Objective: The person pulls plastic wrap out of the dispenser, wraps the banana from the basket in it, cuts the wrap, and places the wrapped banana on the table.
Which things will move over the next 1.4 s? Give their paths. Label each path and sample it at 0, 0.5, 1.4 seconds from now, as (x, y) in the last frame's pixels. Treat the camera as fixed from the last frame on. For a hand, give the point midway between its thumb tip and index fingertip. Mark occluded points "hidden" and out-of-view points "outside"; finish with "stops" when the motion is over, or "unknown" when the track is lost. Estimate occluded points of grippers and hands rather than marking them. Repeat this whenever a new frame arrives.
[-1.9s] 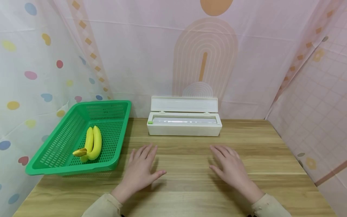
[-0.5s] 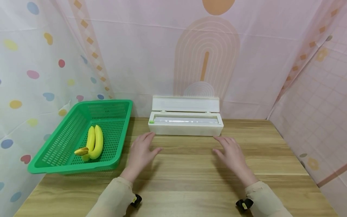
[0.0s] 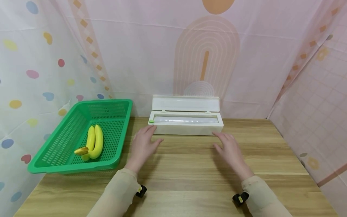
left hand: (152, 132) (152, 127) (148, 120)
right hand: (205, 137) (208, 132) (210, 121)

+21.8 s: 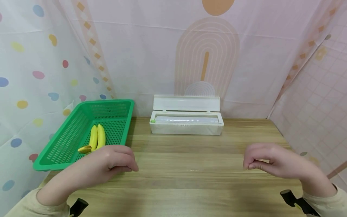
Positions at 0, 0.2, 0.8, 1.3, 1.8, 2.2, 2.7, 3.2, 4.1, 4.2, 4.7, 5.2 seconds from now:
clear plastic wrap: (189, 148) (189, 152) (188, 159) (187, 161) stops
left hand: (129, 171) (128, 179) (131, 194) (134, 199) (138, 201) (139, 202) (139, 202) (138, 202) (153, 176) stops
right hand: (239, 169) (237, 175) (229, 192) (223, 199) (220, 200) stops

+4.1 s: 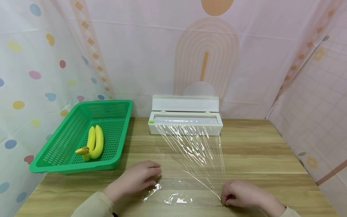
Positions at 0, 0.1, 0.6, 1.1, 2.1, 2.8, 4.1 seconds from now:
right hand: (217, 202) (217, 202) (217, 203) (219, 203) (214, 170) (210, 167) (210, 170)

